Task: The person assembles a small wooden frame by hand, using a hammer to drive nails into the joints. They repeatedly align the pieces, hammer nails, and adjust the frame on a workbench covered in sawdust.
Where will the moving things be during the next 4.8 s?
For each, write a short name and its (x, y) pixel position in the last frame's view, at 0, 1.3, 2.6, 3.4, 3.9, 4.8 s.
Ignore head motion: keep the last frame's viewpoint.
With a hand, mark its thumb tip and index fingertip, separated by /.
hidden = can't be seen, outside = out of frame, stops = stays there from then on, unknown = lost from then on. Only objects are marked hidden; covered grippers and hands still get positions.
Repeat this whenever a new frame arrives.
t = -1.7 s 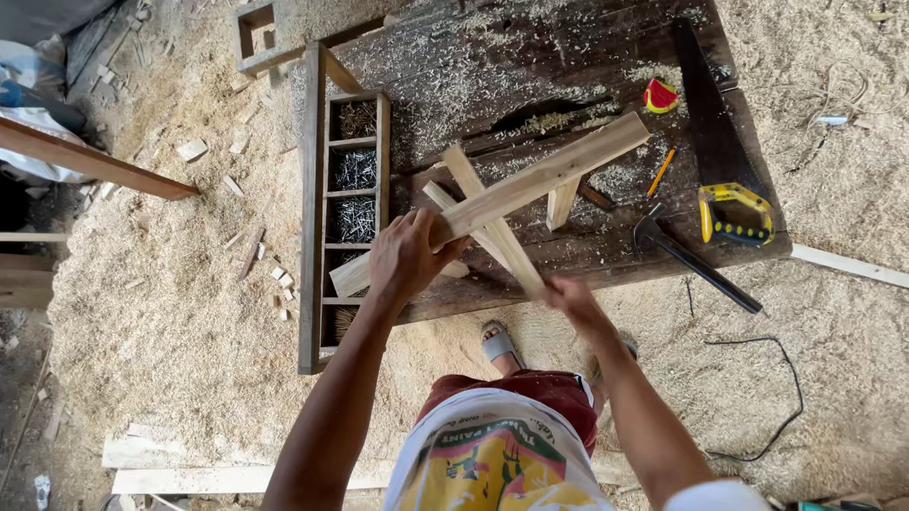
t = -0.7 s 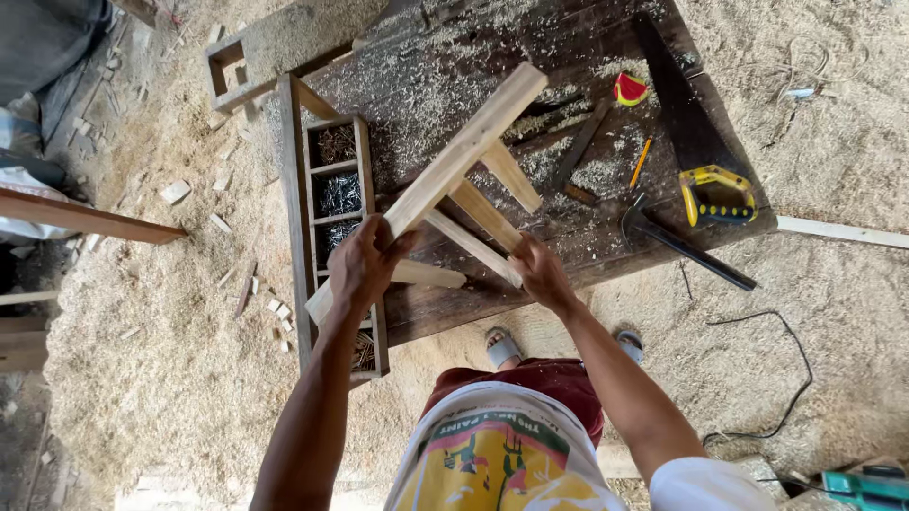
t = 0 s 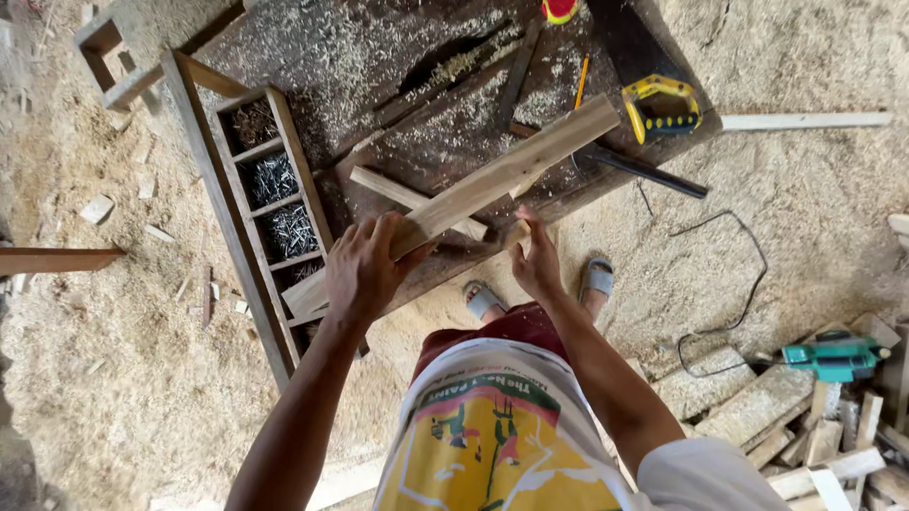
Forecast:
long wooden beam with two legs: (454, 203) (453, 205) (454, 211) (437, 222) (384, 215) (398, 210)
short wooden brace piece: (517, 234) (476, 212) (480, 214) (490, 212) (469, 209) (463, 210)
left hand: (428, 251)/(402, 225) (483, 218)/(464, 181) (475, 220)/(467, 167) (473, 213)/(477, 179) (463, 203)/(441, 176) (475, 195)/(461, 177)
right hand: (516, 244)/(521, 212) (484, 231)/(488, 206) (464, 230)/(480, 210) (486, 222)/(494, 207) (468, 185)/(472, 170) (465, 178)/(471, 161)

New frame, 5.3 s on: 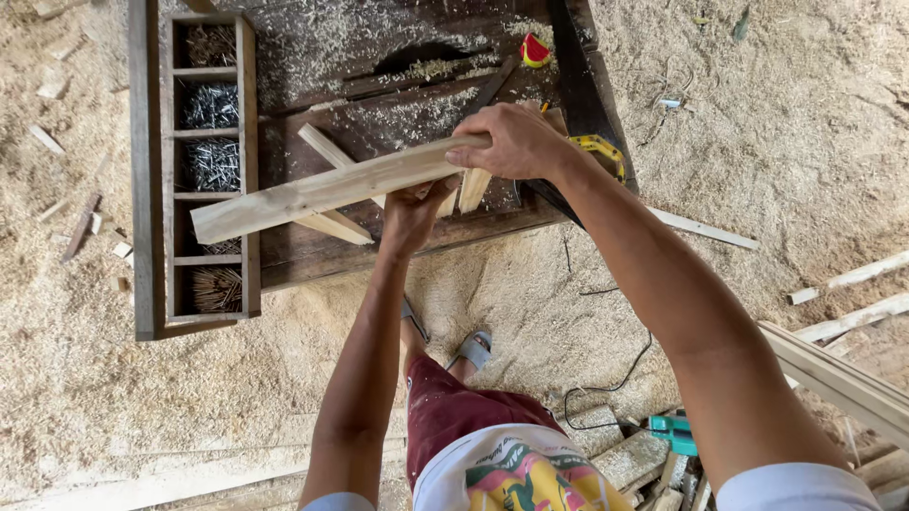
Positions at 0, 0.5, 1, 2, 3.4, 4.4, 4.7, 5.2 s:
long wooden beam with two legs: (381, 175) (381, 175) (392, 168) (393, 172) (402, 200) (428, 235) (377, 210) (380, 191)
short wooden brace piece: (446, 200) (450, 195) (455, 192) (459, 194) hidden hidden hidden (435, 179)
left hand: (453, 181)/(449, 167) (459, 180)/(455, 166) (456, 180)/(451, 161) (458, 180)/(455, 164) (278, 264)/(278, 260) (246, 182)/(242, 184) (290, 273)/(296, 274) (387, 184)/(389, 187)
right hand: (454, 160)/(458, 146) (450, 163)/(454, 147) (456, 159)/(461, 149) (455, 163)/(462, 152) (481, 182)/(481, 167) (485, 215)/(483, 190) (458, 188)/(457, 169) (442, 186)/(447, 173)

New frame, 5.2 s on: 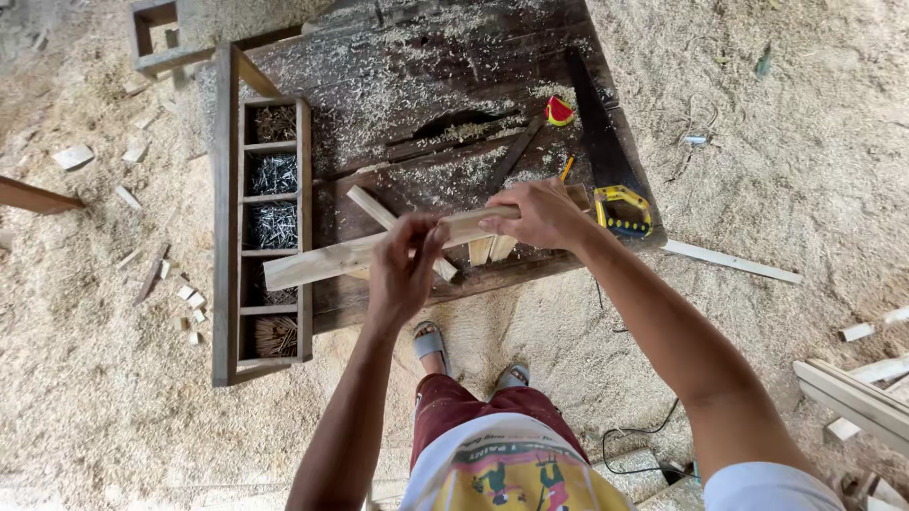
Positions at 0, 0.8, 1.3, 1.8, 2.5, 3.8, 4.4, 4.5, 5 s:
long wooden beam with two legs: (426, 237) (436, 214) (434, 207) (423, 216) (416, 208) (415, 221) stops
claw hammer with black handle: (601, 249) (586, 230) (611, 242) (599, 256) (570, 240) (546, 255) (543, 253) (544, 252) (556, 253)
left hand: (436, 235)/(437, 236) (471, 203)/(472, 204) (474, 197)/(471, 198) (472, 203)/(469, 202) (478, 204)/(476, 202) (477, 202)/(481, 197) (479, 200)/(480, 194) (479, 199)/(480, 193) (486, 203)/(483, 198)
right hand: (483, 233)/(486, 219) (599, 233)/(606, 236) (593, 258)/(593, 276) (574, 289)/(582, 269) (539, 292)/(548, 264) (535, 269)/(547, 270) stops

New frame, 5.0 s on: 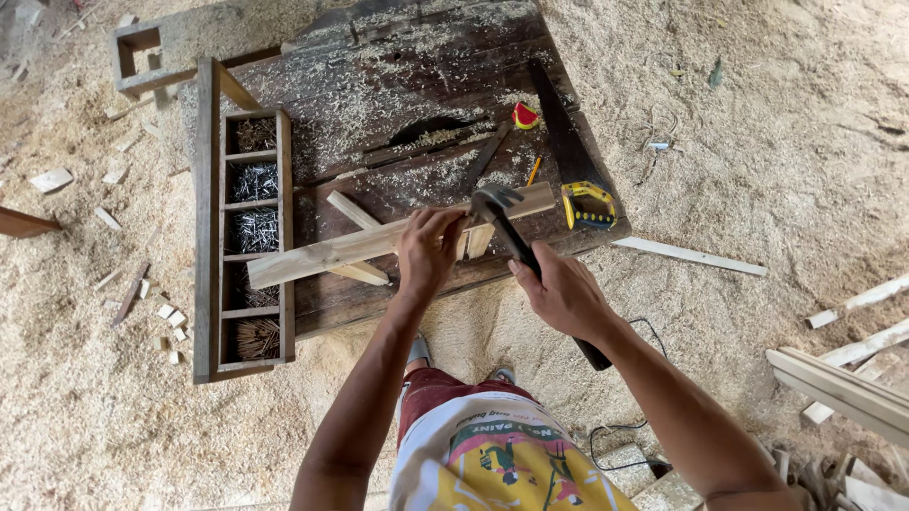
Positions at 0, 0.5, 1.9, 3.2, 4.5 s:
claw hammer with black handle: (533, 265) (524, 273) (532, 268) (770, 365) (518, 256)
left hand: (463, 220)/(461, 215) (465, 220)/(461, 220) (454, 233)/(447, 210) (455, 236)/(439, 223) (461, 244)/(441, 197)
right hand: (515, 268)/(525, 274) (511, 279)/(520, 276) (520, 272)/(529, 276) (607, 337)/(598, 306) (513, 271)/(530, 271)

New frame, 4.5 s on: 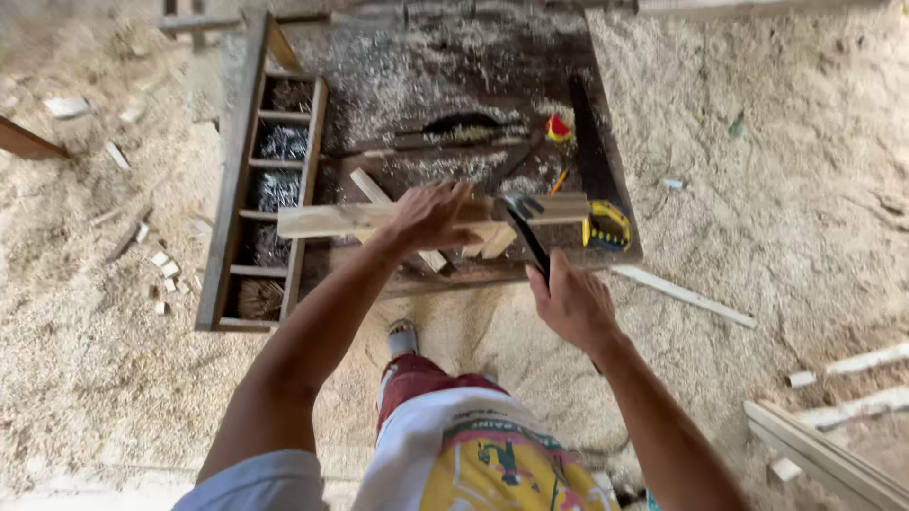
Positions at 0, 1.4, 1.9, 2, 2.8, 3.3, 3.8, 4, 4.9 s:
long wooden beam with two legs: (433, 214) (433, 194) (430, 210) (454, 206) stops
claw hammer with black handle: (541, 261) (617, 206) (594, 267) (603, 277) (570, 290) (575, 298) (575, 298) (575, 298) (581, 279)
left hand: (484, 240)/(473, 191) (475, 225)/(458, 201) (463, 232)/(454, 190) (448, 241)/(446, 176) (336, 325)/(325, 318) (309, 246)/(308, 251) (306, 226)/(298, 231) (297, 238)/(301, 238) (281, 332)/(278, 321)
right hand: (534, 274)/(549, 278) (592, 256)/(591, 247) (575, 271)/(580, 268) (584, 290)/(589, 289) (560, 282)/(578, 271) (595, 377)/(605, 385) (594, 428)/(603, 454) (586, 379)/(595, 389) (566, 284)/(569, 294)

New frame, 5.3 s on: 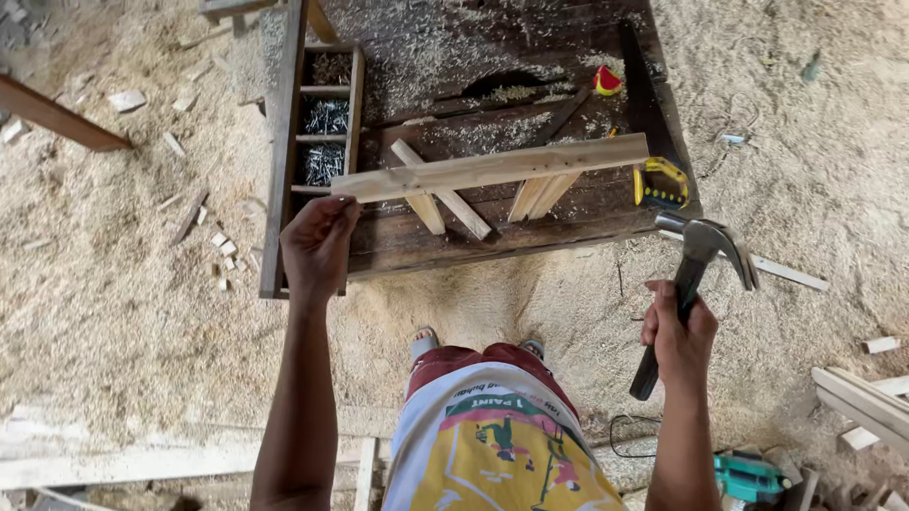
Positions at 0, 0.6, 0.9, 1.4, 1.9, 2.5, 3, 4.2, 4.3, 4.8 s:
claw hammer with black handle: (679, 301) (657, 320) (662, 314) (661, 313) (664, 315) (643, 302) (630, 294) (600, 230) (601, 216) (616, 248)
small metal nail: (349, 200) (339, 184) (335, 185) (335, 187) (338, 185) (395, 171) (409, 170) hidden hidden hidden
left hand: (351, 212)/(351, 201) (335, 189)/(338, 183) (328, 191)/(330, 185) (327, 190)/(329, 185) (330, 188)/(331, 181) (392, 179)/(396, 175) (404, 177)/(408, 177) (427, 312)/(432, 313) (426, 307)/(430, 311) (417, 289)/(419, 293)
right hand: (662, 287)/(647, 291) (638, 307)/(622, 306) (644, 302)/(625, 303) (645, 299)/(626, 301) (648, 304)/(629, 305) (627, 296)/(613, 281) (610, 289)/(605, 262) (594, 223)/(604, 212) (586, 220)/(593, 217) (491, 251)/(507, 237)

